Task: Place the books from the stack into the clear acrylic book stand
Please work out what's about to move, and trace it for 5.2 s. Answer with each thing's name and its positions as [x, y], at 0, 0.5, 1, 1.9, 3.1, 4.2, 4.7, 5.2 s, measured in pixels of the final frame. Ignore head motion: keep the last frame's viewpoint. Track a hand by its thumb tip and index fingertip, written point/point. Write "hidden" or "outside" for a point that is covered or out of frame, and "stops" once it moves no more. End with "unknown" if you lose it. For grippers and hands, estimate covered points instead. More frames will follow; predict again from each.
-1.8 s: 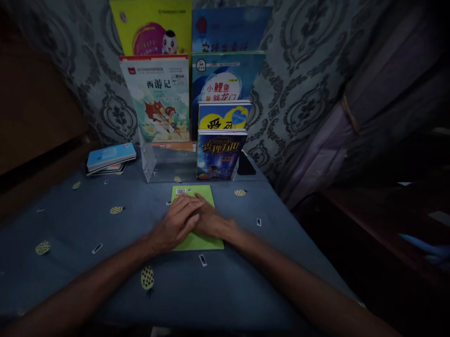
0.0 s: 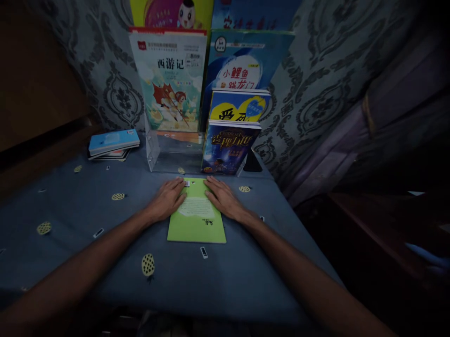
green paperback with boy playing guitar on cover: [195, 210] [195, 208] [196, 209] [195, 209] [198, 220] [205, 220] [205, 220] [210, 213]
left hand: [185, 194]/[187, 184] [184, 194]/[186, 183] [186, 194]/[188, 184] [197, 201]/[203, 191] [179, 279]/[197, 238] [166, 232]/[192, 219] [182, 232]/[205, 233] [189, 220]/[207, 214]
right hand: [205, 192]/[201, 181] [206, 193]/[202, 182] [207, 193]/[202, 183] [208, 195]/[203, 185] [217, 299]/[205, 245] [212, 267]/[203, 224] [211, 265]/[204, 224] [224, 262]/[211, 218]

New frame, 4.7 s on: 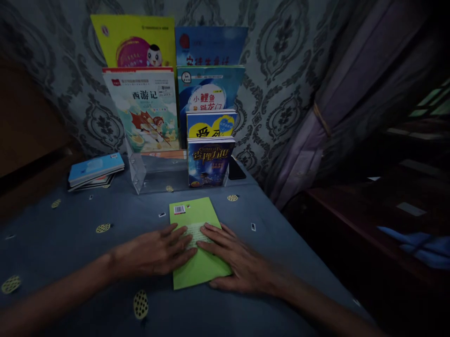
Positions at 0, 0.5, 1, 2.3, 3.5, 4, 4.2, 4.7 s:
green paperback with boy playing guitar on cover: [197, 239] [200, 231] [192, 203] [190, 230] stops
left hand: [175, 257]/[198, 254] [179, 242]/[197, 232] [167, 192]/[175, 196] [185, 208]/[197, 202] [183, 210]/[191, 204] [206, 250]/[226, 247] [202, 239]/[218, 235] [174, 201]/[179, 199]
right hand: [209, 290]/[196, 243] [221, 283]/[202, 236] [210, 214]/[207, 218] [200, 214]/[195, 207] [200, 202]/[195, 194] [200, 202]/[196, 194] [200, 202]/[195, 194] [178, 218]/[173, 215]

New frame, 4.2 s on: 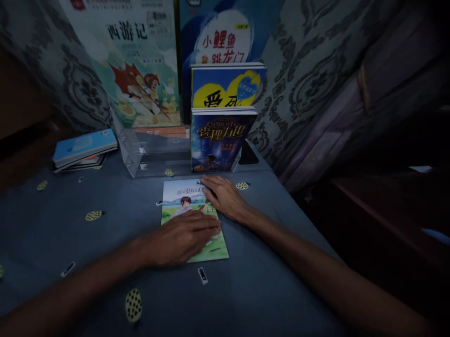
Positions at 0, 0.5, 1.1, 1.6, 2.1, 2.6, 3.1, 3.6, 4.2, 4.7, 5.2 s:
green paperback with boy playing guitar on cover: [191, 217] [189, 218] [188, 219] [189, 218] [190, 217] [188, 218] [188, 211] [191, 207] stops
left hand: [206, 237]/[224, 231] [172, 188]/[179, 186] [173, 188]/[179, 186] [181, 198]/[184, 182] [223, 275]/[235, 237] [220, 264]/[238, 248] [216, 252]/[235, 242] [211, 233]/[221, 219] [171, 188]/[176, 179] stops
right hand: [203, 189]/[198, 180] [178, 209]/[172, 204] [177, 237]/[167, 225] [205, 191]/[197, 181] [204, 190]/[196, 181] [205, 192]/[197, 182] [206, 191]/[198, 181] [206, 190]/[199, 180] [182, 191]/[177, 182] [204, 187]/[198, 176] [177, 227]/[166, 219]

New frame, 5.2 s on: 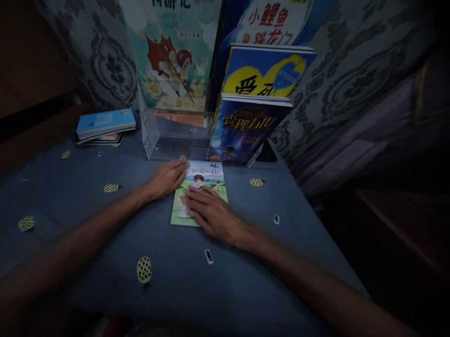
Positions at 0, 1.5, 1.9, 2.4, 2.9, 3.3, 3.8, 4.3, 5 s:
left hand: [185, 173]/[190, 165] [216, 177]/[223, 170] [200, 173]/[206, 166] [188, 174]/[192, 165] [179, 212]/[193, 196] [203, 241]/[221, 222] [205, 184]/[211, 175] [197, 178]/[200, 167] [190, 173]/[193, 165]
right hand: [190, 210]/[179, 201] [211, 230]/[200, 208] [211, 230]/[200, 208] [212, 178]/[207, 166] [212, 179]/[208, 166] [212, 178]/[206, 166] [216, 176]/[207, 167] [216, 213]/[209, 193] [217, 221]/[210, 204]

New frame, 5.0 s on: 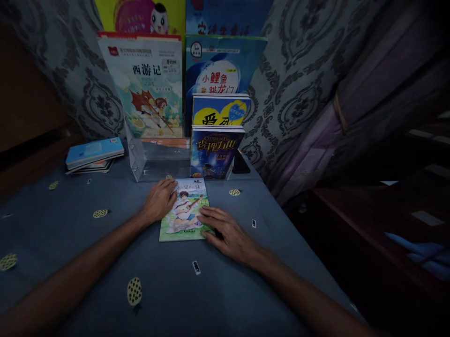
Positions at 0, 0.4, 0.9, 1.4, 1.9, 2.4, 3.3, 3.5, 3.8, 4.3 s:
green paperback with boy playing guitar on cover: [185, 209] [185, 208] [186, 208] [186, 207] [190, 221] stops
left hand: [176, 191]/[178, 184] [174, 191]/[176, 183] [168, 184]/[167, 175] [172, 189]/[175, 186] [180, 198]/[181, 190] [172, 193]/[177, 189] [183, 198]/[188, 191] [195, 206]/[202, 197] [207, 245]/[224, 237] [207, 251]/[221, 244]
right hand: [201, 233]/[194, 217] [202, 233]/[198, 212] [202, 233]/[198, 212] [203, 232]/[198, 212] [208, 222]/[202, 207] [192, 212]/[186, 204] [210, 198]/[200, 187] [211, 197]/[201, 186] [207, 199]/[200, 188] [204, 205]/[199, 192]

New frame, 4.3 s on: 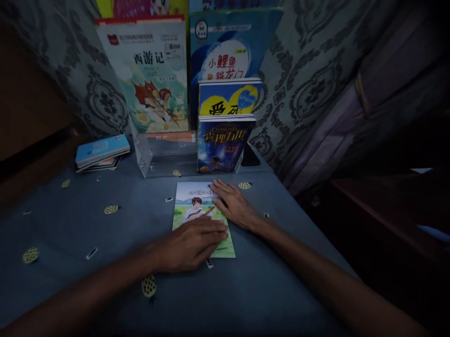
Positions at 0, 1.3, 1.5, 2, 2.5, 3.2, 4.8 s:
green paperback with boy playing guitar on cover: [201, 217] [178, 222] [175, 222] [177, 214] [178, 215] [172, 219] [171, 215]
left hand: [219, 246]/[233, 238] [186, 200]/[188, 189] [195, 215]/[193, 194] [202, 225]/[200, 216] [200, 223]/[199, 222] [163, 245]/[165, 220] [155, 200]/[163, 192]
right hand: [213, 199]/[207, 187] [199, 288]/[186, 247] [201, 262]/[186, 247] [222, 195]/[212, 188] [224, 198]/[213, 190] [214, 210]/[204, 203] [184, 233]/[184, 202]

